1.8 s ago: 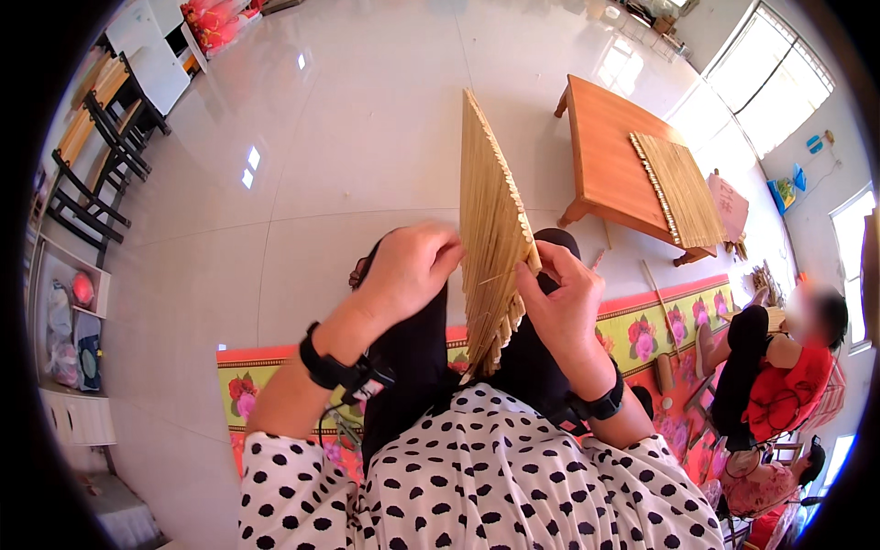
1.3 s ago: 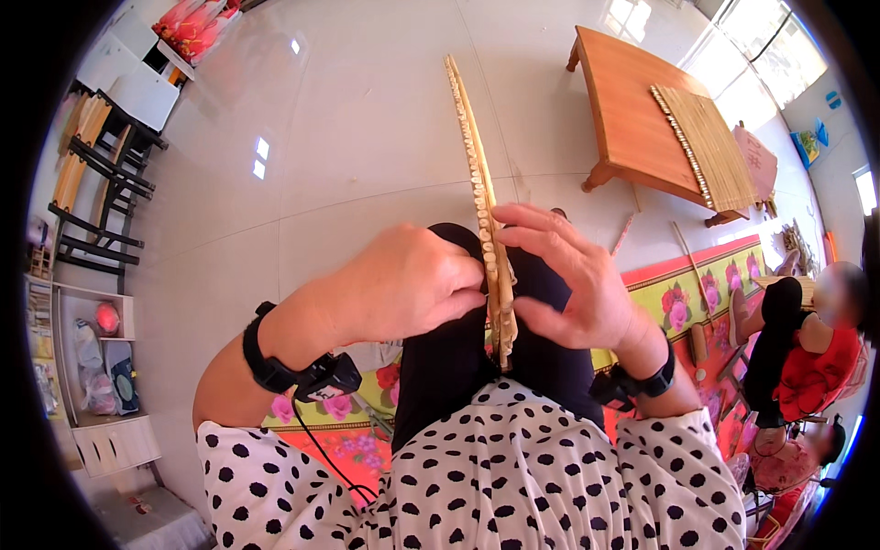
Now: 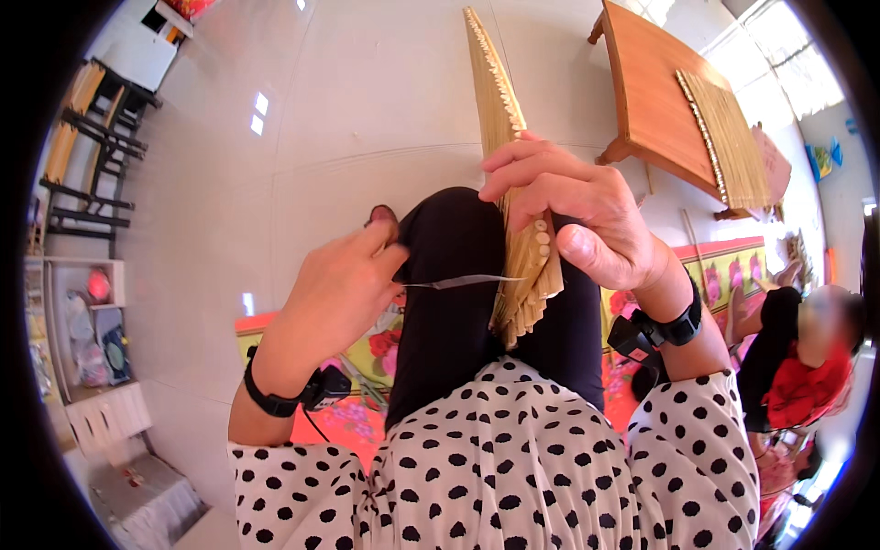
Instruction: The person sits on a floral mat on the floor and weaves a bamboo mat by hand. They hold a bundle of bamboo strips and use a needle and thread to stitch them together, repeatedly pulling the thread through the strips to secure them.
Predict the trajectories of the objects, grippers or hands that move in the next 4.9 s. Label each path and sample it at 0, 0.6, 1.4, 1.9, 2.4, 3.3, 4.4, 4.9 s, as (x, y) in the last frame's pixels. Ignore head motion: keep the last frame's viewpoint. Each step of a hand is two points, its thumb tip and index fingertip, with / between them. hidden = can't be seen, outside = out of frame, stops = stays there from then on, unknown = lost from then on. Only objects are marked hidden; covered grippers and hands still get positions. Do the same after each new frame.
stitched bamboo strip mat: (517, 192) (515, 192) (496, 167) (503, 169) (505, 182) (494, 159) (486, 175) (502, 167)
needle with white thread: (410, 285) (418, 301) (198, 252) (430, 291) (524, 284) (522, 290) hidden hidden
left hand: (397, 281)/(402, 256) (417, 311)/(403, 311) (172, 252)/(185, 281) (441, 301)/(420, 253) (505, 298)/(496, 294) (482, 314)/(475, 322) (500, 233)/(492, 277) (509, 248)/(488, 259)
right hand: (549, 243)/(532, 223) (556, 297)/(573, 292) (488, 299)/(510, 268) (501, 287)/(525, 257) (519, 286)/(550, 259) (544, 275)/(563, 267) (542, 287)/(566, 283) (504, 317)/(539, 286)

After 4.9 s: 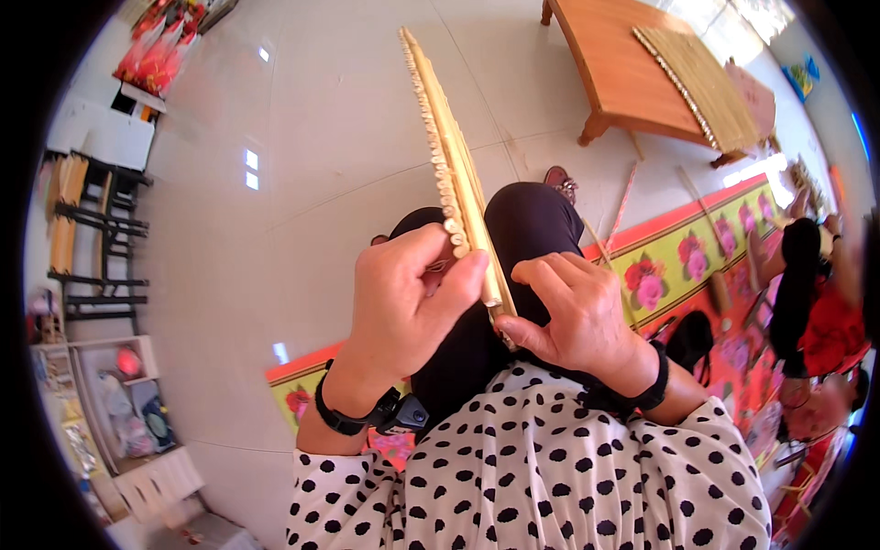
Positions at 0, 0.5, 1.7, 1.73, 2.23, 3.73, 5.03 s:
stitched bamboo strip mat: (457, 179) (467, 177) (467, 153) (465, 156) (458, 152) (460, 166) (453, 133)
needle with white thread: hidden (410, 249) (371, 162) (373, 160) (424, 218) (176, 334) (466, 138)
left hand: (477, 256)/(462, 271) (404, 257)/(420, 264) (351, 135)/(382, 154) (354, 134)/(386, 153) (405, 268)/(413, 251) (157, 343)/(148, 305) (439, 185)/(438, 169)
right hand: (496, 323)/(525, 285) (487, 303)/(499, 243) (525, 178)/(539, 123) (522, 180)/(530, 126) (504, 179)/(513, 112) (525, 160)/(531, 132) (537, 167)/(557, 122)

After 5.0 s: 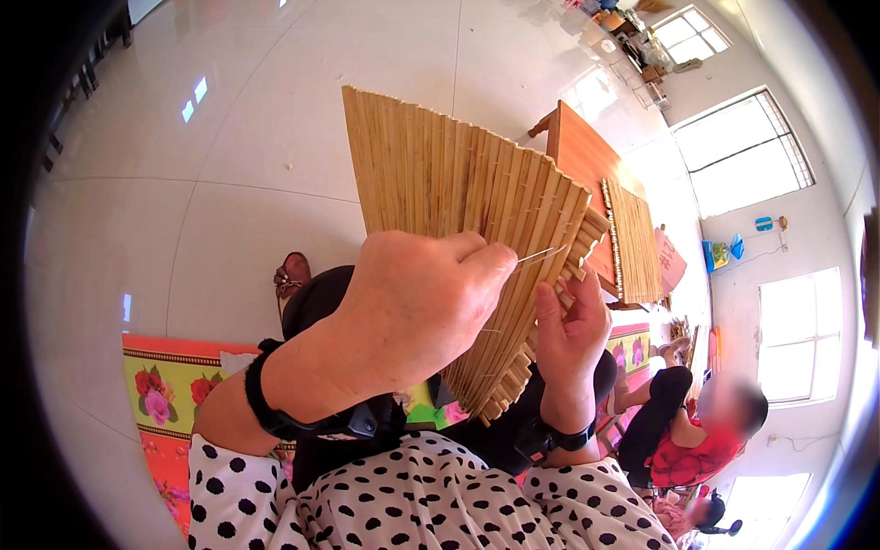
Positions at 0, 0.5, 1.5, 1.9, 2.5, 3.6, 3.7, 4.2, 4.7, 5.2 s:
stitched bamboo strip mat: (474, 220) (477, 221) (472, 222) (471, 222) (460, 223) (398, 253) (396, 249) (398, 246) (385, 250) (394, 248)
needle with white thread: (533, 256) (532, 257) (526, 262) (526, 264) (493, 258) (290, 354) (279, 344) hidden hidden hidden
left hand: (483, 276)/(496, 266) (482, 280)/(492, 270) (474, 284)/(487, 276) (473, 290)/(485, 278) (436, 269)/(452, 260) (271, 345)/(285, 332) (269, 343)/(279, 330) (281, 342)/(285, 332) (266, 345)/(266, 333) (259, 356)/(258, 349)
right hand: (533, 287)/(561, 258) (531, 289)/(560, 261) (528, 290)/(556, 261) (528, 291)/(556, 261) (508, 296)/(536, 258) (384, 375)/(391, 279) (380, 380)/(386, 272) (381, 381)/(376, 278) (363, 368)/(357, 287) (368, 382)/(366, 298)

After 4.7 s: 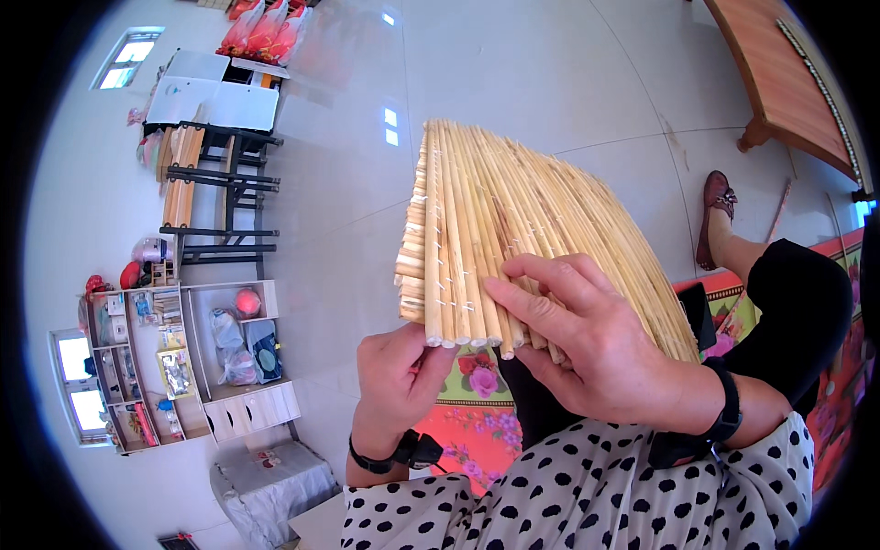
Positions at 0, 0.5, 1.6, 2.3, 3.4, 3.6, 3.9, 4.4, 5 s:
stitched bamboo strip mat: (529, 231) (528, 230) (531, 225) (532, 224) (532, 172) (536, 171) (538, 180) (543, 178) (544, 177)
left hand: (450, 339)/(448, 329) (448, 347)/(445, 342) (467, 333)/(463, 318) (453, 320)/(447, 320) (424, 203)/(423, 198) (414, 188)/(408, 182) (424, 172)/(391, 170) (410, 185)/(372, 168) (410, 189)/(332, 152)
right hand: (537, 347)/(495, 283) (526, 365)/(501, 293) (526, 357)/(501, 291) (525, 348)/(496, 279) (492, 232)/(467, 162) (484, 227)/(463, 157) (470, 245)/(447, 177) (472, 260)/(444, 185) (471, 271)/(439, 192)

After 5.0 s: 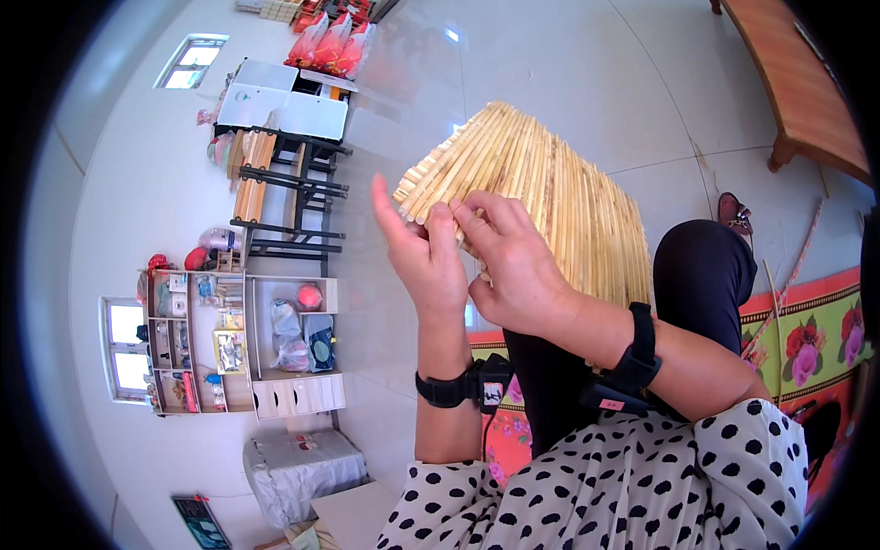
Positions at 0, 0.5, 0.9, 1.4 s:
stitched bamboo strip mat: (545, 199) (542, 201) (536, 215) (541, 236)
left hand: (439, 208)/(385, 177) (443, 213)/(387, 183) (383, 185)/(371, 178) (436, 210)/(457, 199)
right hand: (485, 272)/(461, 210) (483, 273)/(461, 212) (485, 278)/(462, 223) (518, 260)/(481, 231)

